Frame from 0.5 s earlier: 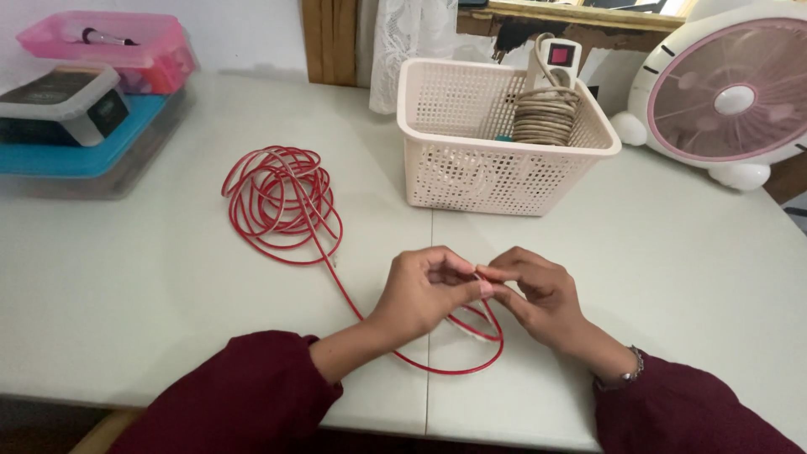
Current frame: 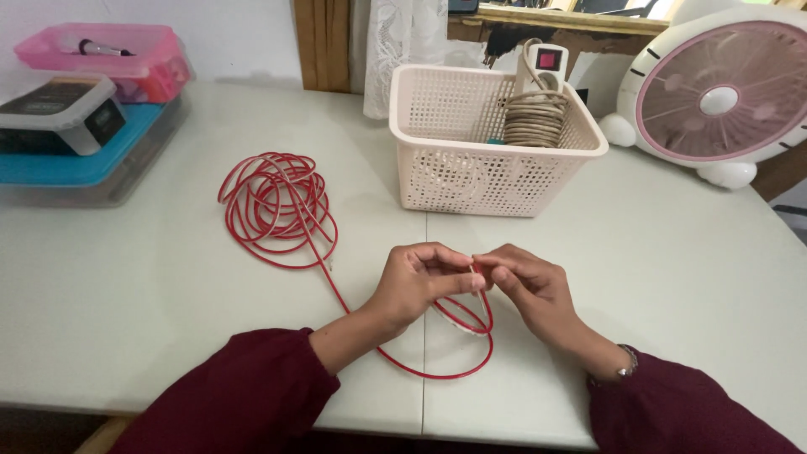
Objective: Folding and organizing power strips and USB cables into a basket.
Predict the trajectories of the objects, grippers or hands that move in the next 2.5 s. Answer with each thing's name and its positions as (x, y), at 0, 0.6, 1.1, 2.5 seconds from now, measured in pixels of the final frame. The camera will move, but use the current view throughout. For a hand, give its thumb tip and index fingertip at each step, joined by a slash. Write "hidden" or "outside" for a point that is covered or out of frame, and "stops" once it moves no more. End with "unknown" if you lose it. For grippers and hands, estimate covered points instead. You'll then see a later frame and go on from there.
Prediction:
left hand: (473, 279)/(469, 268) (481, 303)/(485, 287) (497, 346)/(487, 310) (474, 272)/(460, 266)
right hand: (495, 273)/(478, 256) (495, 295)/(477, 282) (518, 266)/(507, 248) (501, 334)/(489, 320)

